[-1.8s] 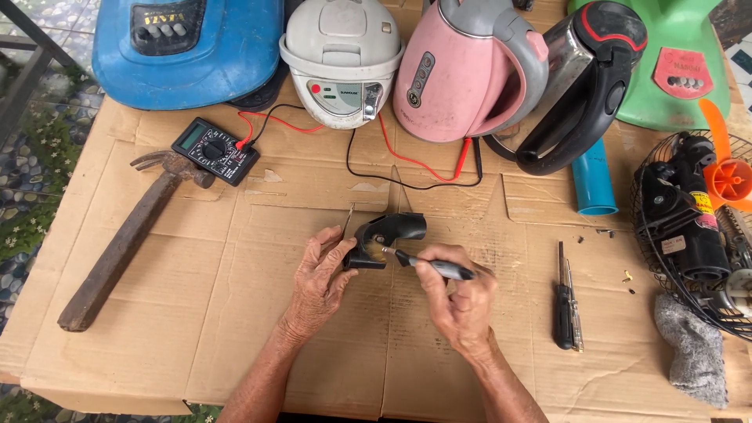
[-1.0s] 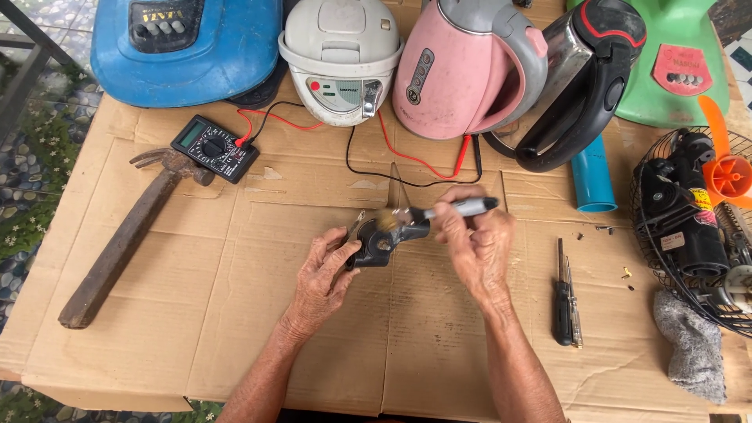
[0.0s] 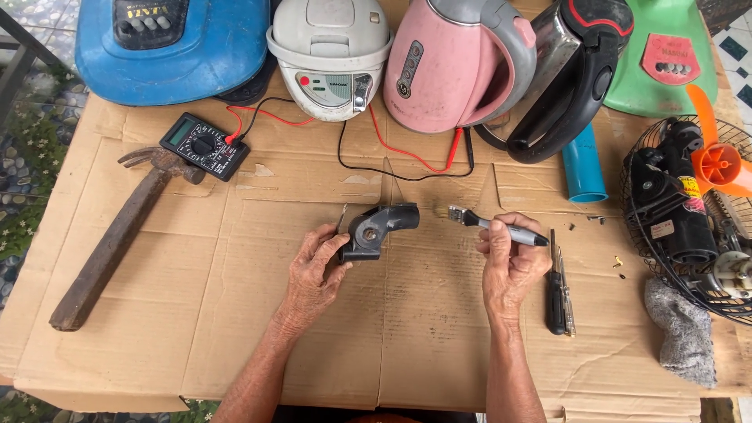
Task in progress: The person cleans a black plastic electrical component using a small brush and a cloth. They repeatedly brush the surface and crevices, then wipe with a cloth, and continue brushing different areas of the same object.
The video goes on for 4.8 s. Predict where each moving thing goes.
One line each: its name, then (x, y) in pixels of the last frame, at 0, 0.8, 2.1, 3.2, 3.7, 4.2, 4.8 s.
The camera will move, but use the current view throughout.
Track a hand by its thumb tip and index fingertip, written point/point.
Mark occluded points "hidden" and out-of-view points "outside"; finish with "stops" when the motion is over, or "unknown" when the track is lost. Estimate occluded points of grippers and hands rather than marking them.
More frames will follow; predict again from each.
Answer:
black plastic fan neck joint with metal link: (376, 228) (384, 231) (392, 245) (391, 250) (395, 255) stops
small paintbrush with gray and black handle: (489, 224) (467, 226) (508, 227) (466, 205) (475, 196) (478, 220) (484, 239)
left hand: (349, 259)/(350, 235) (349, 257)/(361, 241) (355, 265)/(359, 247) (355, 275)/(366, 258) (352, 276)/(369, 260) stops
right hand: (498, 218)/(498, 219) (482, 215)/(480, 222) (522, 217)/(520, 221) (465, 184)/(465, 188) (480, 176)/(479, 180) (488, 207)/(484, 210) (492, 228)/(494, 231)

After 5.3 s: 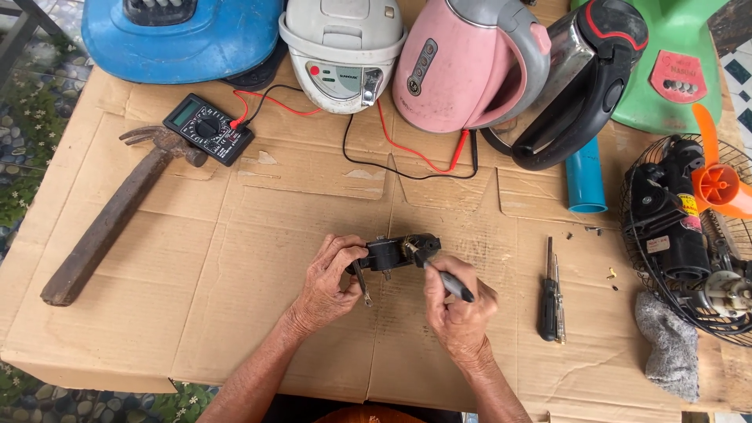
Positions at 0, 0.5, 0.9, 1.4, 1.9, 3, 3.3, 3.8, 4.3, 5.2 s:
black plastic fan neck joint with metal link: (391, 253) (390, 252) (391, 250) (388, 250) (380, 245) (399, 239) (420, 240) (432, 237) (422, 233) (432, 245)
small paintbrush with gray and black handle: (437, 270) (442, 268) (453, 252) (456, 252) (483, 252) (478, 271) (509, 245) (518, 261) (548, 293) (467, 364)
left hand: (343, 273)/(363, 254) (345, 272)/(362, 254) (348, 271)/(365, 254) (349, 269)/(365, 252) (341, 267)/(352, 240) (391, 252)/(375, 211) (419, 248)/(405, 196) (444, 250)/(420, 200) (431, 247)/(416, 227) (384, 202)/(386, 220)
right hand: (433, 265)/(441, 266) (435, 262)/(446, 256) (452, 243)/(454, 247) (465, 245)/(463, 255) (491, 249)/(491, 253) (496, 274)/(494, 266) (517, 236)/(517, 242) (530, 251)/(528, 256) (558, 285)/(560, 287) (467, 377)/(467, 367)

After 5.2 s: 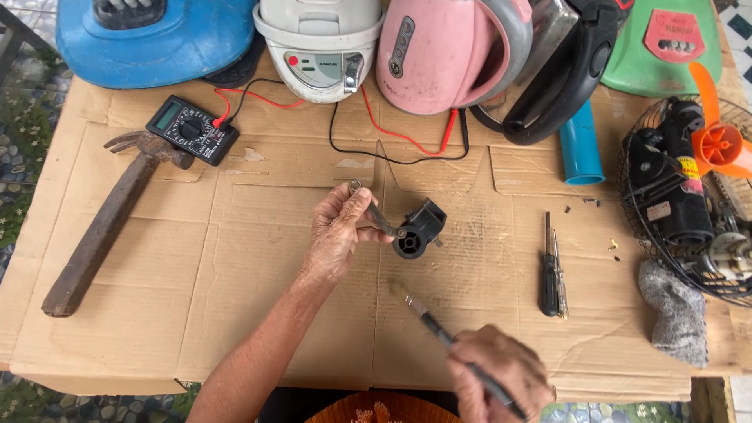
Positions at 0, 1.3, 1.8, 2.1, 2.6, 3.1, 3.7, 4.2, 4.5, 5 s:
black plastic fan neck joint with metal link: (418, 229) (459, 221) (468, 227) (468, 227) (421, 203) (414, 220) (426, 261) (450, 265) (442, 266) (429, 269)
small paintbrush with gray and black handle: (454, 347) (555, 291) (617, 283) (621, 272) (468, 262) (565, 263) (521, 255) (498, 285) (490, 287) (564, 271)
left hand: (366, 190)/(371, 208) (422, 222)/(419, 238) (432, 229)/(439, 240) (434, 229)/(440, 239) (410, 203)/(415, 214) (382, 260)/(378, 270) (398, 317)/(406, 334) (434, 321)/(422, 290) (433, 289)/(422, 253) (407, 289)/(410, 260)
right hand: (453, 359)/(454, 350) (580, 295)/(571, 291) (637, 283)/(635, 285) (641, 274)/(634, 272) (465, 262)/(469, 260) (571, 258)/(567, 261) (527, 255)/(530, 249) (504, 288)/(502, 284) (488, 292)/(486, 288) (576, 264)/(573, 267)

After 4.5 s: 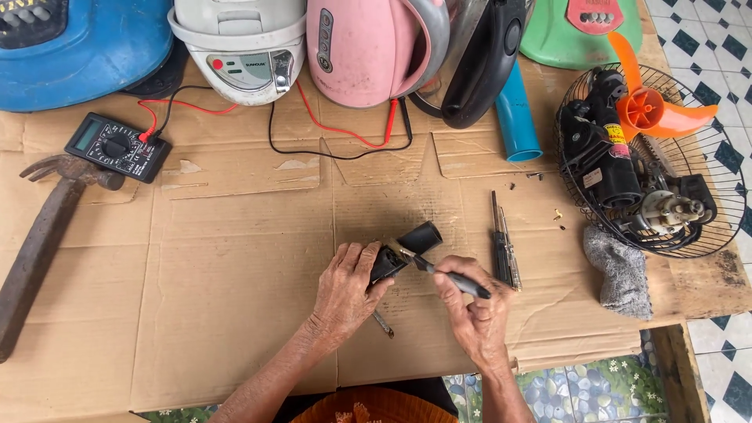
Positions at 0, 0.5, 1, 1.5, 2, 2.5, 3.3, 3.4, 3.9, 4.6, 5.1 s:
black plastic fan neck joint with metal link: (397, 256) (384, 261) (364, 249) (351, 227) (354, 215) (367, 211) (362, 204) (363, 206) (360, 206) stops
small paintbrush with gray and black handle: (437, 271) (505, 246) (501, 264) (450, 264) (441, 212) (441, 187) (436, 189) (427, 198) (432, 190) (432, 197) (449, 196)
left hand: (391, 280)/(376, 246) (365, 283)/(363, 254) (353, 270)/(341, 238) (334, 243)/(326, 213) (338, 236)/(335, 204) (352, 227)/(353, 198) (350, 222)/(347, 192) (351, 223)/(349, 191) (347, 225)/(344, 193) stops
right hand: (436, 276)/(434, 272) (514, 238)/(513, 242) (518, 268)/(519, 261) (448, 276)/(454, 269) (439, 220)/(438, 218) (447, 173)/(443, 179) (434, 182)/(433, 181) (425, 191)/(424, 193) (438, 174)/(433, 183) (430, 188)/(431, 192) (457, 184)/(452, 191)

